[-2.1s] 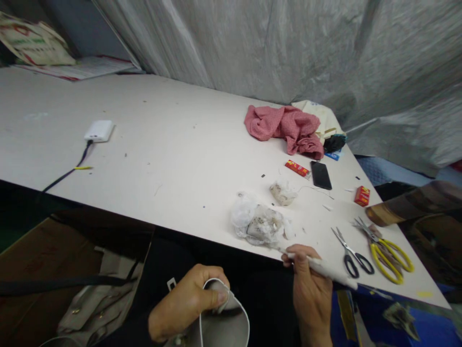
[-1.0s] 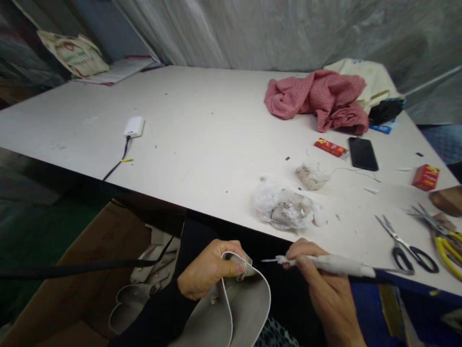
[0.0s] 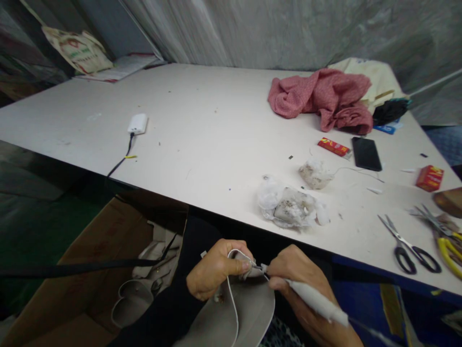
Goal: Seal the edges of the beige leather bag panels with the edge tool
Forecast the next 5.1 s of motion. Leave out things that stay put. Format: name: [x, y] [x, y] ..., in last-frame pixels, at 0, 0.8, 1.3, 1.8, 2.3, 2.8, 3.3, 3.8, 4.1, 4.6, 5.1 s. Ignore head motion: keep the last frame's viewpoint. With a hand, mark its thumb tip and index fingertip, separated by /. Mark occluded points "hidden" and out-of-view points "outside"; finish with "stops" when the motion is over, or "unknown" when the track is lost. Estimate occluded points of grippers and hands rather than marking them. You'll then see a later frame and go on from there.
white-wrapped edge tool: [314, 300] [312, 313] [318, 325] [272, 313] [218, 289] [232, 275] [265, 318] [253, 331] [258, 327] [267, 316] [276, 296]
beige leather bag: [238, 310] [236, 320] [158, 342] [169, 275] [168, 279] [175, 276] outside outside [170, 312] [177, 321] [173, 313]
left hand: [255, 268]/[252, 267] [258, 274]/[254, 276] [168, 242]/[163, 243] [106, 278]/[110, 279] [106, 274]/[112, 283] [121, 271]/[123, 285] outside outside outside outside/[238, 297] [225, 309]/[255, 277]
right hand: [267, 280]/[266, 287] [286, 276]/[280, 270] [289, 281]/[281, 275] [249, 296]/[252, 287] [214, 280]/[209, 275] [223, 272]/[225, 271] [227, 303]/[252, 292] [228, 306]/[240, 313] [235, 301]/[245, 310] [247, 289]/[257, 307] [256, 272]/[267, 289]

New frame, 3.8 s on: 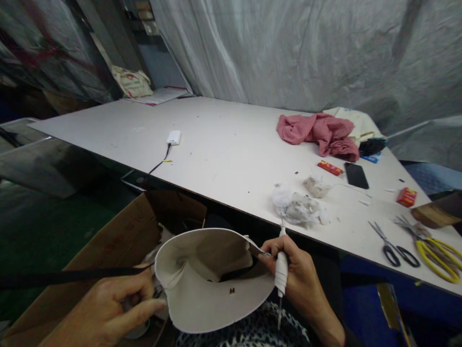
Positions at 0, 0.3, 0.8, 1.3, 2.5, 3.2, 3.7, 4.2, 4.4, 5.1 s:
white-wrapped edge tool: [282, 269] [285, 268] [290, 262] [295, 252] [343, 232] [355, 231] [328, 230] [326, 237] [339, 234] [333, 231]
beige leather bag: [215, 280] [221, 258] [231, 255] [227, 253] [274, 244] [272, 249] [273, 253] [272, 248] [273, 245] [265, 242]
left hand: [165, 294]/[144, 317] [248, 284]/[260, 260] [245, 265]/[272, 244] [262, 252]/[279, 241] [283, 227]/[283, 231] [283, 231]/[282, 232] [287, 233]/[285, 237] [286, 231]/[281, 234] [284, 224]/[278, 228] [278, 214]/[270, 218]
right hand: [263, 255]/[271, 260] [267, 253]/[274, 259] [274, 248]/[283, 256] [279, 239]/[289, 247] [321, 216]/[319, 216] [327, 214]/[321, 219] [304, 222]/[299, 233] [299, 228]/[295, 236] [318, 223]/[308, 227] [313, 216]/[312, 216]

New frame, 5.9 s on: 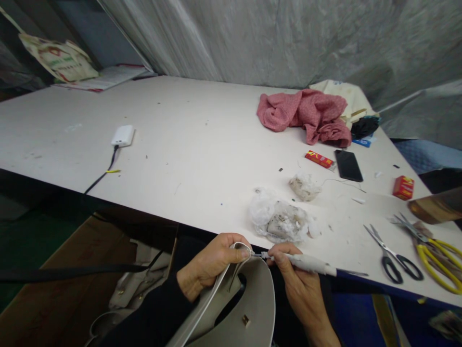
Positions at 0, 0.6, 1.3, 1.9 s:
white-wrapped edge tool: [307, 263] [285, 324] [261, 311] outside
beige leather bag: [235, 304] [232, 310] outside outside
left hand: [255, 254]/[248, 254] [252, 254]/[246, 254] [241, 282]/[240, 276] outside/[229, 333]
right hand: [275, 251]/[270, 261] [258, 283]/[254, 278] [231, 300]/[238, 292] [230, 337]/[238, 342]

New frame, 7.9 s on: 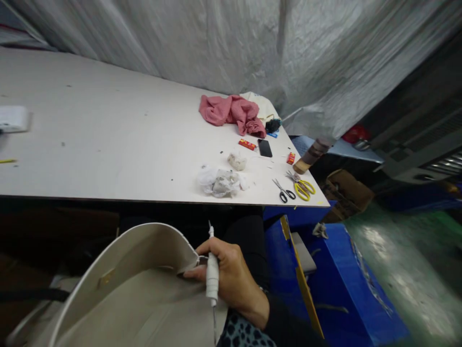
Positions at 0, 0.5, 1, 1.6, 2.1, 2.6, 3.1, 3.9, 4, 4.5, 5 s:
white-wrapped edge tool: [212, 273] [212, 270] [203, 271] [200, 237] [255, 195] [251, 192] [253, 190] [240, 197] [237, 196] [254, 194] [253, 188]
beige leather bag: [141, 294] [141, 315] [129, 320] [169, 261] [157, 233] [210, 227] [207, 231] [208, 237] [208, 239] [205, 234] [201, 233]
right hand: [180, 276]/[193, 264] [182, 266]/[183, 264] [176, 262]/[176, 265] [182, 226]/[181, 233] [240, 185]/[238, 186] [236, 185]/[235, 187] [237, 183]/[236, 187] [223, 199]/[222, 210] [221, 197]/[222, 210] [238, 189]/[233, 197] [238, 183]/[235, 186]

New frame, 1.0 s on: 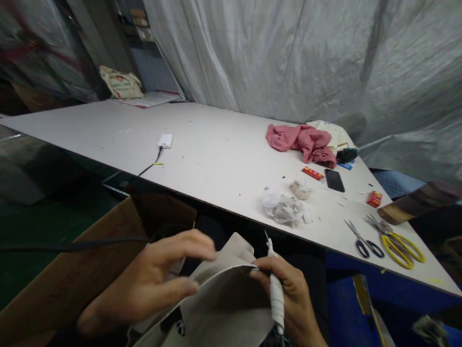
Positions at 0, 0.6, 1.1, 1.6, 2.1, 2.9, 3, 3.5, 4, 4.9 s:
white-wrapped edge tool: [276, 294] [268, 256] [328, 232] [322, 226] [325, 225] [309, 228] [305, 226] [327, 230] [324, 223] [304, 225]
beige leather bag: [217, 304] [241, 267] [233, 237] [272, 248] [269, 252] [269, 259] [270, 260] [267, 254] [264, 252] [264, 256]
left hand: [212, 279]/[225, 251] [253, 244]/[260, 244] [255, 206]/[250, 211] [273, 235]/[274, 239] [273, 235]/[273, 237] [278, 240]/[278, 242] [277, 242]/[278, 244] [269, 233]/[268, 237] [266, 229]/[265, 234] [269, 232]/[268, 237]
right hand: [252, 271]/[250, 274] [254, 238]/[251, 244] [309, 215]/[304, 215] [303, 214]/[300, 215] [304, 212]/[302, 216] [288, 224]/[286, 235] [287, 222]/[285, 235] [307, 219]/[299, 225] [306, 212]/[301, 214] [286, 220]/[282, 230]

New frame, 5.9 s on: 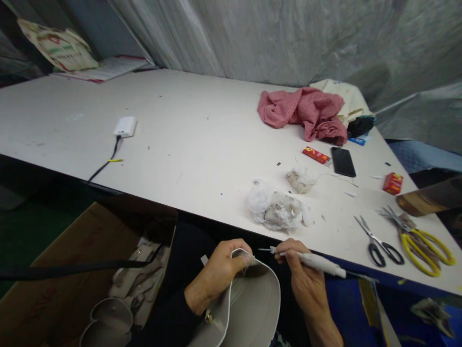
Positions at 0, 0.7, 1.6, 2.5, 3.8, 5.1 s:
white-wrapped edge tool: [316, 261] [274, 296] [288, 325] [235, 285] outside [330, 292]
beige leather bag: [244, 305] [235, 342] hidden [178, 277] [171, 310] [145, 281]
left hand: [255, 260]/[254, 263] [255, 275]/[253, 279] unknown
right hand: [289, 247]/[278, 254] [249, 284]/[255, 274] [261, 290]/[260, 274] [222, 279]/[228, 271] [217, 329]/[237, 323] [313, 264]/[298, 238]

